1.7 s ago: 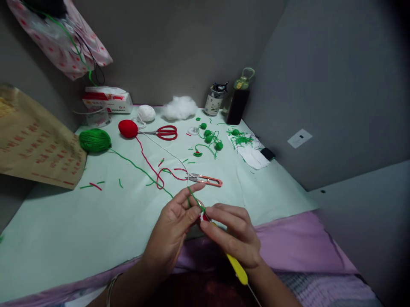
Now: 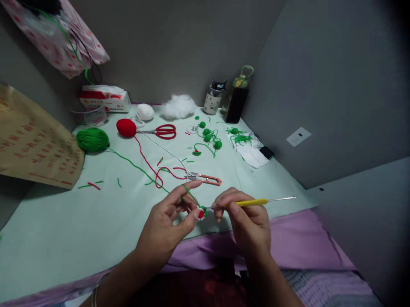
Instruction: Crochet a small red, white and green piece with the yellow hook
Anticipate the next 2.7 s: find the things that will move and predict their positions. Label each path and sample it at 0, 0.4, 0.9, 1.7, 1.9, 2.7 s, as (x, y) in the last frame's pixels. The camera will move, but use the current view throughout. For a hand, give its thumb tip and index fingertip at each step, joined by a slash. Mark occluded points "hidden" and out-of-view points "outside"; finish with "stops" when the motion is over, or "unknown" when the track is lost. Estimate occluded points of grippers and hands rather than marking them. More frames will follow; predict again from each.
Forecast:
yellow crochet hook: (250, 203) (252, 205) (241, 209) (235, 217) (235, 233) (233, 197)
small red, white and green crochet piece: (201, 213) (200, 213) (203, 213) (198, 207) (200, 212) (199, 204)
left hand: (199, 209)/(202, 183) (196, 211)/(210, 192) (199, 209)/(203, 184) (204, 204)/(199, 177) (201, 202)/(202, 183) (194, 196)/(187, 174)
right hand: (229, 203)/(219, 207) (229, 205)/(220, 210) (216, 205)/(207, 208) (207, 205)/(195, 201) (210, 212)/(201, 204) (209, 194)/(200, 197)

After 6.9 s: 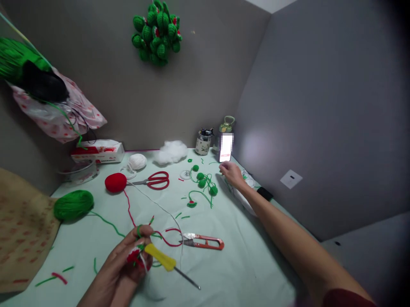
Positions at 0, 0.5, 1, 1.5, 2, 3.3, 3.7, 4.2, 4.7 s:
yellow crochet hook: (163, 258) (165, 257) (184, 266) (174, 260) (175, 265) outside outside outside outside
small red, white and green crochet piece: (136, 256) (140, 256) (162, 261) (159, 264) (160, 268) (130, 289) (134, 300) (133, 293) (140, 291)
orange thread snips: (203, 242) (193, 242) (219, 255) hidden hidden (164, 270) (164, 275) (174, 291) (174, 286)
left hand: (148, 237)/(148, 230) (149, 241)/(150, 230) (167, 245)/(167, 238) (165, 249)/(160, 241) (166, 251)/(161, 248) (141, 260)/(136, 257) (147, 270)/(147, 242) (142, 264)/(138, 238) (150, 265)/(143, 241)
right hand: (215, 169)/(217, 164) (190, 264)/(192, 248) (159, 259)/(154, 245) (172, 251)/(170, 259) (181, 252)/(182, 254) (172, 279)/(161, 300) (164, 286)/outside (170, 280)/outside (170, 275)/(160, 306)

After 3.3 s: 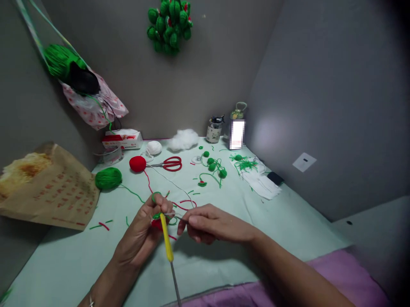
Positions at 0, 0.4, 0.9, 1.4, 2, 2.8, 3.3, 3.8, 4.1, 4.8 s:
yellow crochet hook: (167, 241) (173, 252) (176, 248) (182, 249) (182, 246) (181, 243) (181, 238) (183, 236) (185, 236) (199, 224)
small red, white and green crochet piece: (157, 222) (160, 227) (159, 225) (164, 225) (165, 225) (166, 221) (168, 219) (169, 221) (170, 218) (178, 216)
orange thread snips: (180, 219) (180, 221) (188, 231) (188, 228) (181, 220) (187, 226) (189, 225) (187, 213) (197, 206) (203, 198)
left hand: (163, 204)/(159, 205) (168, 208)/(167, 196) (165, 206)/(160, 194) (170, 209)/(163, 197) (166, 210)/(163, 193) (167, 208)/(161, 193) (169, 208)/(162, 193) (169, 209)/(163, 194) (171, 206)/(165, 193) (179, 206)/(172, 199)
right hand: (186, 219)/(178, 236) (181, 222)/(176, 241) (185, 218)/(176, 242) (185, 216)/(177, 239) (183, 217)/(179, 239) (185, 213)/(180, 237) (186, 210)/(185, 235) (186, 205)/(179, 226) (195, 191)/(185, 210) (186, 204)/(188, 207)

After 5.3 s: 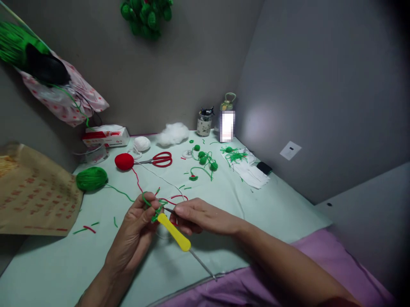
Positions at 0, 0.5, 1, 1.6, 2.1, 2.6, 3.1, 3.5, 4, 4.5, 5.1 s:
yellow crochet hook: (175, 233) (181, 234) (188, 218) (220, 261) (276, 209) (236, 248) (229, 240) (225, 229) (232, 235) (234, 235) (238, 244)
small red, white and green crochet piece: (157, 214) (160, 217) (162, 211) (177, 241) (259, 213) (200, 253) (195, 236) (200, 239) (195, 237) (194, 239) (191, 236)
orange thread snips: (176, 213) (174, 216) (190, 213) stops
left hand: (158, 206)/(151, 196) (163, 207)/(157, 199) (165, 202)/(160, 194) (192, 239)/(188, 212) (97, 198)/(93, 184) (131, 204)/(168, 253) (201, 232)/(195, 204) (202, 234)/(196, 208) (194, 228)/(193, 208) (196, 234)/(191, 207) (190, 230)/(185, 204)
right hand: (174, 208)/(176, 230) (170, 214)/(183, 232) (178, 223)/(174, 191) (185, 258)/(186, 252) (259, 206)/(261, 204) (200, 248)/(204, 245) (197, 233)/(199, 236) (203, 236)/(208, 231) (203, 229)/(200, 230) (206, 229)/(198, 232) (207, 235)/(198, 236)

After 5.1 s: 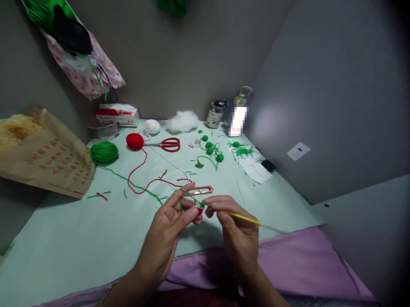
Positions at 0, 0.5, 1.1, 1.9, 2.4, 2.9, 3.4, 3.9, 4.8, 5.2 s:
yellow crochet hook: (243, 218) (248, 226) (250, 244) (243, 227) (244, 220) (242, 208) (243, 200) (219, 255) (235, 207) (243, 198)
small red, white and green crochet piece: (199, 209) (200, 210) (197, 212) (202, 215) (204, 214) (203, 213) (203, 215) (194, 217) (204, 212) (201, 214)
left hand: (200, 203)/(195, 183) (202, 205)/(197, 185) (199, 207)/(192, 184) (203, 207)/(200, 186) (207, 210)/(204, 187) (204, 206)/(202, 185) (204, 207)/(204, 189) (208, 214)/(199, 188) (205, 206)/(204, 188) (203, 206)/(204, 189)
right hand: (215, 210)/(208, 208) (218, 211)/(210, 211) (214, 224)/(200, 218) (218, 218)/(206, 214) (217, 211)/(206, 211) (219, 203)/(209, 208) (228, 199)/(216, 205) (205, 228)/(193, 215) (215, 201)/(205, 205) (228, 198)/(217, 203)

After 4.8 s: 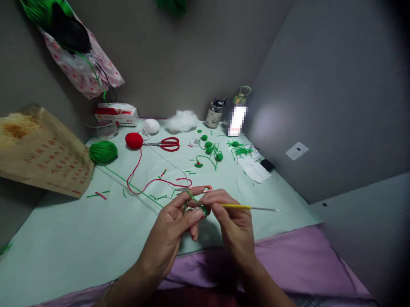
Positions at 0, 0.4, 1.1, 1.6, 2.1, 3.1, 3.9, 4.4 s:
yellow crochet hook: (235, 206) (243, 197) (250, 221) (239, 225) (238, 198) (252, 231) (242, 245) (244, 207)
left hand: (205, 205)/(204, 187) (203, 205)/(204, 189) (200, 204)/(200, 187) (200, 204)/(202, 190) (202, 208)/(202, 189) (201, 207)/(195, 185) (199, 207)/(200, 188) (202, 207)/(201, 187)
right hand: (215, 200)/(205, 204) (228, 197)/(217, 202) (225, 211)/(210, 210) (215, 213)/(204, 207) (224, 195)/(214, 200) (223, 221)/(210, 220) (218, 223)/(204, 216) (222, 205)/(212, 207)

